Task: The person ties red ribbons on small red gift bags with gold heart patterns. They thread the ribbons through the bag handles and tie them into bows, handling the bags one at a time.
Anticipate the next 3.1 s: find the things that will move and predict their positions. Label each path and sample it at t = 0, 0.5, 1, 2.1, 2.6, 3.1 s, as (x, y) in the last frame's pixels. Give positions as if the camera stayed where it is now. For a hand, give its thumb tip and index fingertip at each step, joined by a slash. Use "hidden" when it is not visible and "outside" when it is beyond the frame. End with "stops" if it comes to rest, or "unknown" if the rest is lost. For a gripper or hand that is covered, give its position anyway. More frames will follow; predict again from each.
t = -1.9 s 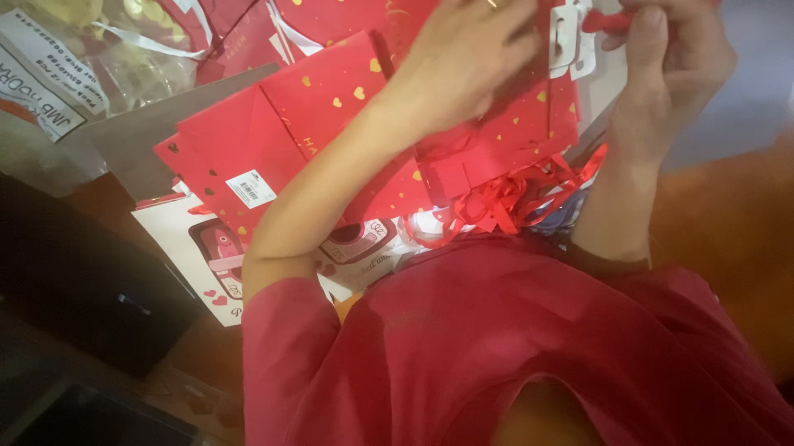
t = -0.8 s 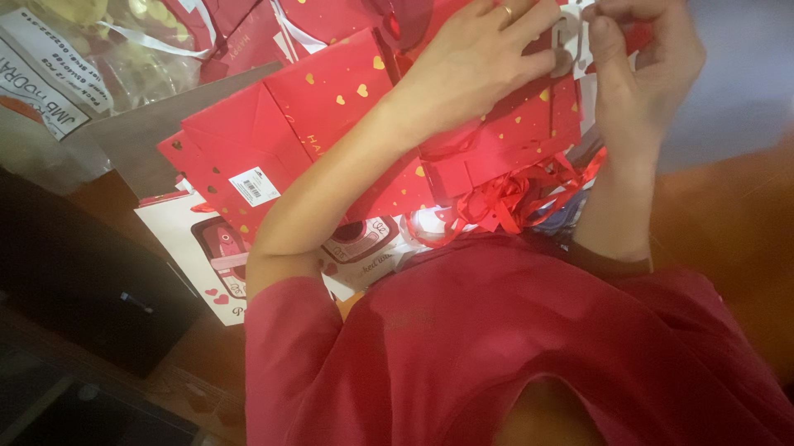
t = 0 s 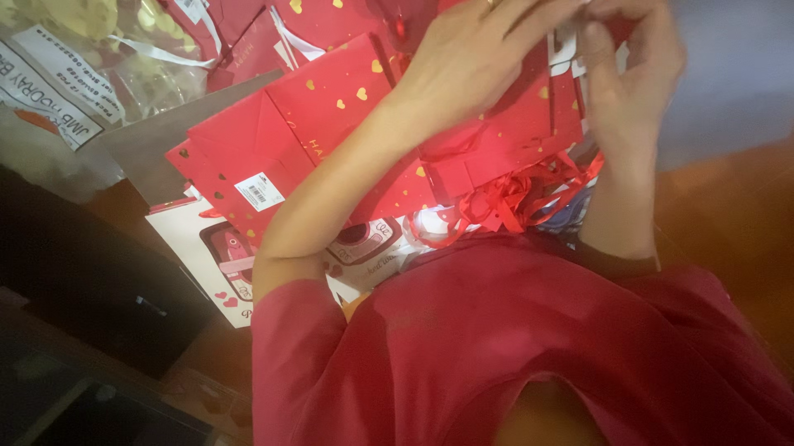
red gift bag with gold hearts: (500, 126) (499, 123) (497, 121) (488, 123) stops
red ribbon handle: (620, 27) (615, 16) (602, 9) (587, 22) (567, 19) (573, 18)
left hand: (512, 47)/(561, 3) (506, 44)/(563, 2) (501, 23)/outside (519, 51)/(558, 7) (527, 98)/(517, 50) (510, 92)/(494, 72)
right hand: (590, 34)/(597, 20) (592, 37)/(594, 21) (581, 60)/(585, 47) (528, 86)/(540, 60) (531, 91)/(535, 65) (539, 89)/(537, 58)

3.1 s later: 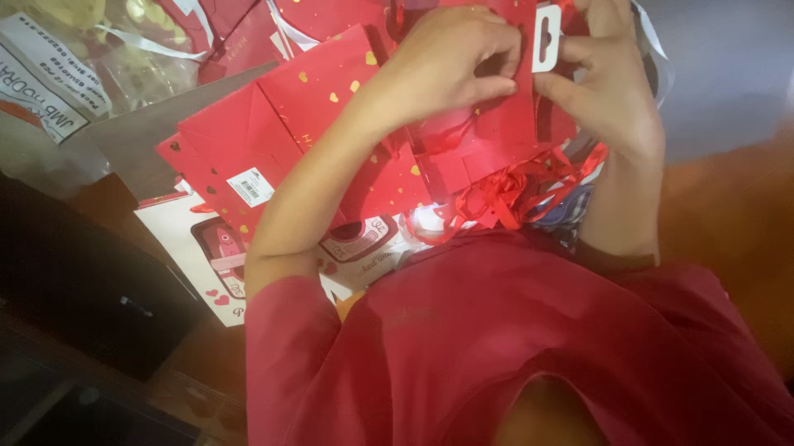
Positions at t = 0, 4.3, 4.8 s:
red gift bag with gold hearts: (481, 121) (485, 104) (488, 110)
right hand: (537, 86)/(535, 55) outside outside

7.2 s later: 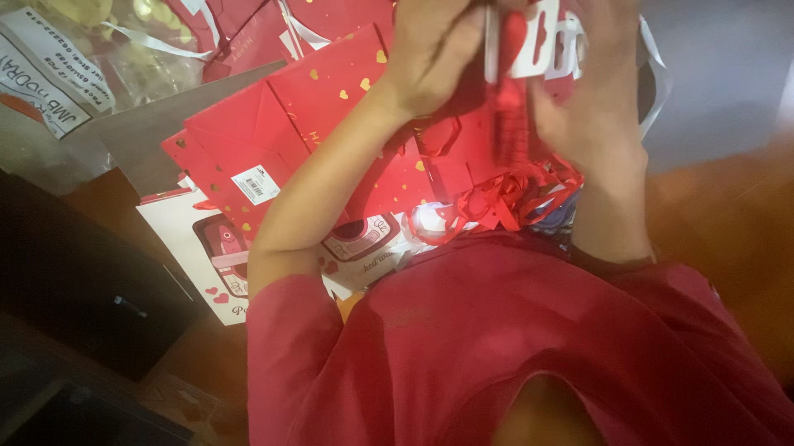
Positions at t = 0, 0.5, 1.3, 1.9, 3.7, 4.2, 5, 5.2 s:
white ribbon: hidden hidden hidden hidden (615, 53) (534, 65) (502, 91) (500, 87)
red ribbon handle: (511, 68) (480, 111) (471, 102) (479, 99) (513, 76) (497, 82) (474, 116) (473, 113)
left hand: (476, 5)/(497, 5) (511, 9)/(477, 26) outside/(460, 9) outside/(466, 9) outside outside/(473, 6) (481, 91)/(485, 80) (477, 87)/(478, 78)
right hand: (529, 61)/outside (502, 101)/(487, 80) (632, 31)/(641, 8) (528, 27)/(525, 7) (649, 113)/(653, 105) (550, 66)/(559, 57) (514, 90)/(520, 84) (512, 88)/(517, 84)

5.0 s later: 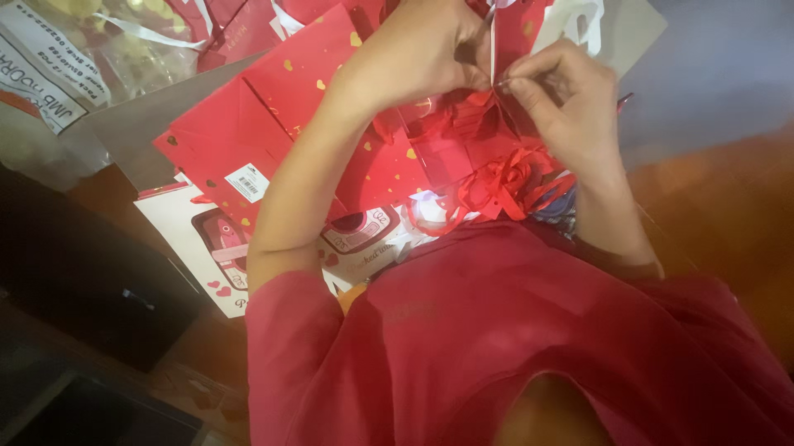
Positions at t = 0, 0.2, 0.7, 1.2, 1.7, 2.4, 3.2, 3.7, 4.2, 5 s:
red gift bag with gold hearts: (459, 111) (460, 112) (456, 111) (455, 118) (459, 123) (453, 128) (462, 116) (468, 116) (471, 113) (485, 111)
white ribbon: (502, 82) (501, 78) (513, 75) outside (501, 84) (502, 89) (497, 64) (543, 44) (501, 78) (502, 55)
left hand: (481, 83)/(485, 72) (477, 79)/(477, 69) (478, 82)/(481, 68) (485, 91)/(477, 74) (479, 100)/(483, 90) (479, 103)/(486, 94) (501, 9)/outside (480, 36)/outside (517, 61)/(540, 31) (518, 50)/(544, 7)
right hand: (516, 80)/(522, 74) (514, 79)/(518, 74) (500, 90)/(516, 65) (501, 79)/(522, 36) (538, 71)/(540, 1) (518, 87)/(508, 30) (532, 37)/(515, 18) (571, 32)/(568, 29) (550, 36)/(545, 12) (543, 93)/(531, 79)

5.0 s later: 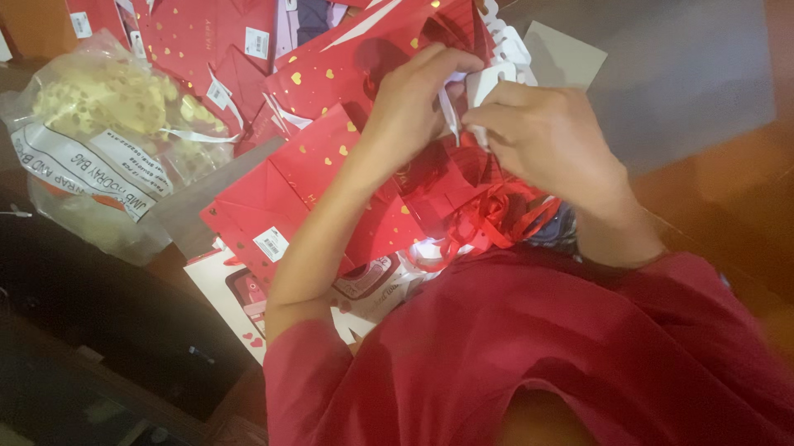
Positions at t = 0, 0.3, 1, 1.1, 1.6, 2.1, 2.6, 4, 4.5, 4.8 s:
red gift bag with gold hearts: (444, 155) (450, 146) (434, 146) (439, 146) (440, 149) (441, 138) (596, 116) (243, 224) stops
red gift bag with gold hearts: hidden hidden hidden hidden hidden hidden hidden (460, 153) (459, 148) (450, 133)
bunch of red ribbons: (502, 219) (502, 219) (502, 219) (502, 219) (502, 219) (502, 219) (502, 219) (468, 215) (471, 223) (478, 143)
white ribbon: (449, 109) (443, 98) (409, 129) (411, 131) (411, 129) (392, 121) (653, 146) (320, 158) stops
left hand: (465, 101)/(475, 67) (461, 86)/(466, 52) (432, 100)/(435, 90) (430, 100)/(434, 90) (435, 96)/(426, 93) (437, 78)/(438, 73) (443, 107)/(450, 77) (485, 102)/(491, 61) (481, 99)/(485, 59) (421, 34)/(424, 57)
right hand: (490, 133)/(475, 124) (508, 108)/(496, 95) (435, 177)/(511, 48) (473, 154)/(509, 59) (504, 89)/(495, 77) (491, 115)/(514, 53) (564, 105)/(582, 60) (509, 218)/(502, 198) (515, 226)/(499, 218) (519, 89)/(521, 83)

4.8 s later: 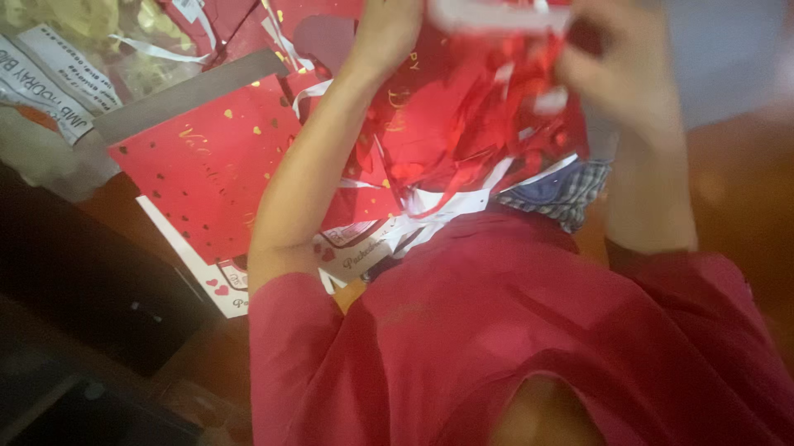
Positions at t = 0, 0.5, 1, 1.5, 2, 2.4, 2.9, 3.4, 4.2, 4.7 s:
red gift bag with gold hearts: (447, 99) (455, 109) (458, 108) (465, 99) (473, 111) (476, 112) (453, 116) (455, 111) stops
bunch of red ribbons: (515, 99) (565, 61) (627, 50) stops
left hand: outside/(429, 7) (471, 27)/outside (449, 21)/outside (464, 17)/outside (503, 67)/(533, 22) (495, 54)/(525, 5) (468, 35)/(490, 8) (483, 66)/(482, 19) (470, 66)/(477, 63) (478, 75)/(477, 61)
right hand: (546, 52)/(549, 45) (616, 13)/outside (497, 71)/(496, 32) (574, 49)/(562, 27) outside outside (515, 74)/(515, 61) (522, 86)/(518, 63) (517, 85)/(515, 59) (515, 92)/(513, 71)

